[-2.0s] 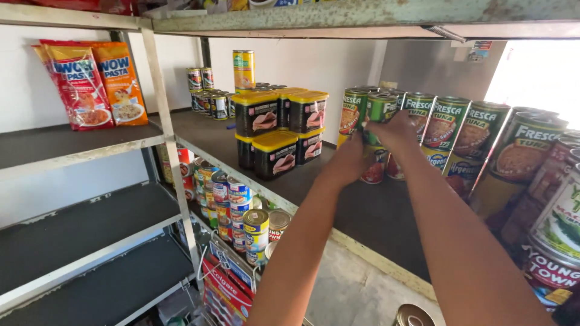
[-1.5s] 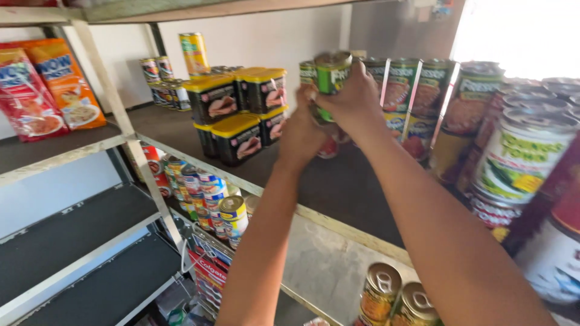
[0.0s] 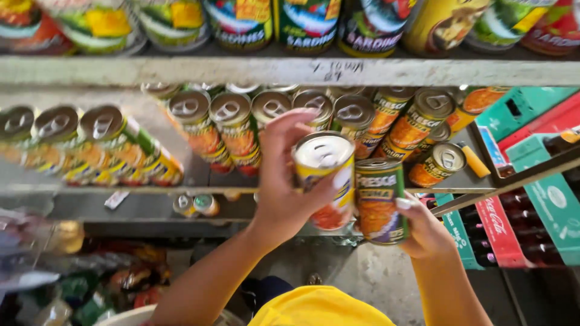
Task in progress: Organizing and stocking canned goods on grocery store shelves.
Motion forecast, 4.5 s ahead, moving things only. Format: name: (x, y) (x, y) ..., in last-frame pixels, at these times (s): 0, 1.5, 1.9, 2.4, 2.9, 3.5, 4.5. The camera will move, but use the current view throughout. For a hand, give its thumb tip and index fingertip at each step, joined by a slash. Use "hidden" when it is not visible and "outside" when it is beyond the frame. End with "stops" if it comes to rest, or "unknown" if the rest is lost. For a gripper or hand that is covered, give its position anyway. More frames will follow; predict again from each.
green Fresca tuna can: (381, 201) (406, 199) (438, 171) (401, 185) (395, 239) (374, 230) (291, 218)
yellow Argentina corned beef can: (325, 181) (345, 192) (357, 223) (370, 255) (363, 284) (355, 268) (317, 258)
green Fresca tuna can: (436, 165) (436, 165) (436, 165) (436, 165) (436, 165) (436, 165) (469, 157)
left hand: (343, 176)/(310, 120) (350, 169)/(344, 137) (358, 195)/(361, 168) (379, 225)/(382, 200) (376, 273)/(381, 234) (368, 268)/(364, 225) (309, 259)/(296, 217)
right hand: (400, 201)/(367, 186) (440, 183)/(394, 173) (479, 165)/(447, 145) (433, 172)/(396, 156) (387, 260)/(383, 209) (375, 268)/(365, 240) (454, 167)/(503, 146)

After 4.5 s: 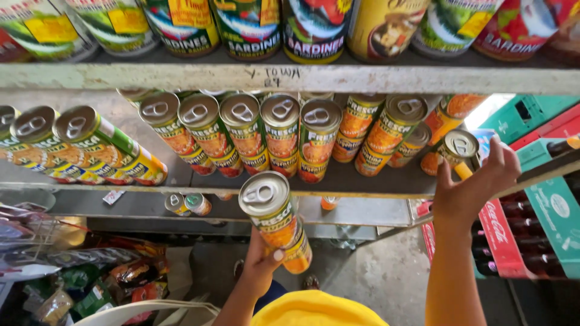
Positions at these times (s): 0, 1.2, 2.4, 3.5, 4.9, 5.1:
green Fresca tuna can: (270, 210) (254, 208) (331, 191) (444, 133) hidden hidden
yellow Argentina corned beef can: (294, 251) (285, 247) (333, 241) (406, 158) hidden hidden
orange-labelled food can: (372, 158) (371, 154) (379, 149) stops
left hand: (284, 251)/(277, 210) (269, 248)/(264, 209) (332, 231)/(326, 187) (421, 162)/(409, 137) outside outside
right hand: (439, 162)/(488, 141) (365, 153)/(395, 127) (385, 192)/(389, 168) (416, 168)/(434, 148) (47, 212)/outside outside

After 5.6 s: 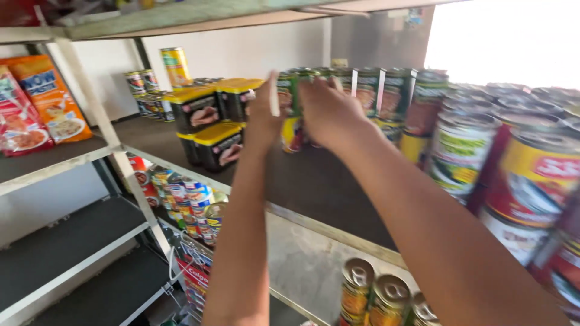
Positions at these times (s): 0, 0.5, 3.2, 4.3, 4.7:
green Fresca tuna can: (286, 94) (305, 87) outside outside outside
yellow Argentina corned beef can: (291, 134) (301, 139) outside hidden hidden
left hand: (284, 103)/(269, 72) (302, 100)/(284, 62) outside outside outside
right hand: (311, 110)/(303, 96) (320, 114)/(313, 94) outside outside outside

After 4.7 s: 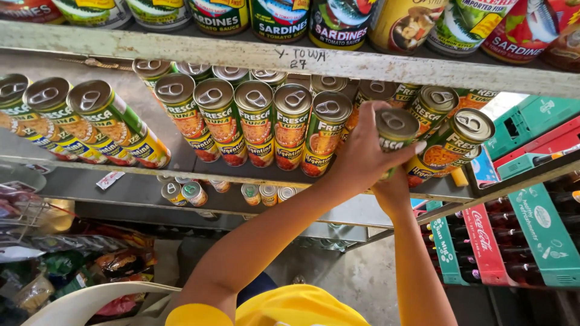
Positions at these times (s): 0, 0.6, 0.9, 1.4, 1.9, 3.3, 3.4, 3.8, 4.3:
green Fresca tuna can: (393, 138) (397, 132) (397, 133) (388, 140) (387, 138) (379, 142) (378, 141) (369, 137) (375, 139)
yellow Argentina corned beef can: hidden hidden (385, 170) (372, 174) (365, 168) (355, 174) (353, 174) (346, 170) (351, 172)
left hand: (421, 149)/(390, 106) (412, 138)/(394, 96) (408, 144)/(396, 98) (384, 174)/(373, 128) (377, 171)/(368, 134) (362, 200)/(341, 158) (357, 209)/(338, 165) (349, 213)/(334, 173) (341, 206)/(331, 173)
right hand: (359, 175)/(378, 146) (356, 180)/(377, 152) (357, 179)/(372, 152) (357, 185)/(368, 153) (358, 185)/(365, 156) (365, 185)/(372, 160) (364, 184)/(371, 163) (353, 179)/(362, 159) (357, 181)/(368, 161)

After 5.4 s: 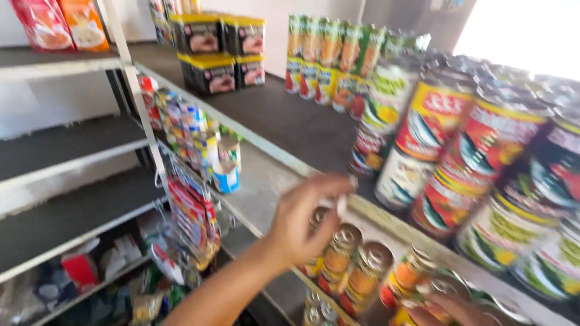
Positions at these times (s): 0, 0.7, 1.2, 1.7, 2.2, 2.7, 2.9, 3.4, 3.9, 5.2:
green Fresca tuna can: (395, 47) (395, 47) (391, 53) (327, 25) (255, 100) outside outside outside outside outside
yellow Argentina can: hidden (345, 91) (351, 95) (299, 78) (294, 168) outside outside outside outside outside
left hand: (337, 205)/(349, 182) (373, 47)/(386, 3) (387, 79)/(379, 12) (321, 63)/outside (268, 147)/(197, 37) outside/(570, 297) outside outside outside outside

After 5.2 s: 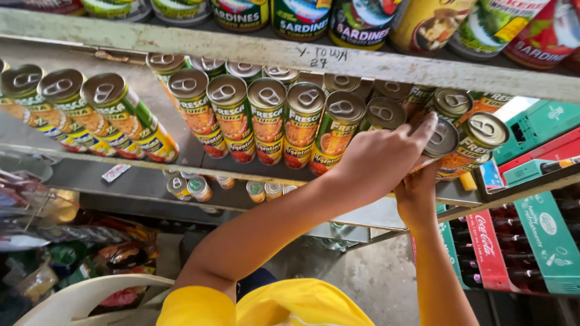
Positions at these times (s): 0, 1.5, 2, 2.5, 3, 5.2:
green Fresca tuna can: (435, 142) (420, 138) hidden hidden hidden hidden
yellow Argentina can: (412, 172) (384, 171) hidden hidden hidden hidden
left hand: (417, 160)/(426, 111) (390, 132)/(405, 84) (82, 84)/(65, 41) outside outside unknown
right hand: (391, 178)/(420, 145) (396, 181)/(413, 145) (338, 201)/(339, 164) (143, 120)/(115, 82) outside unknown

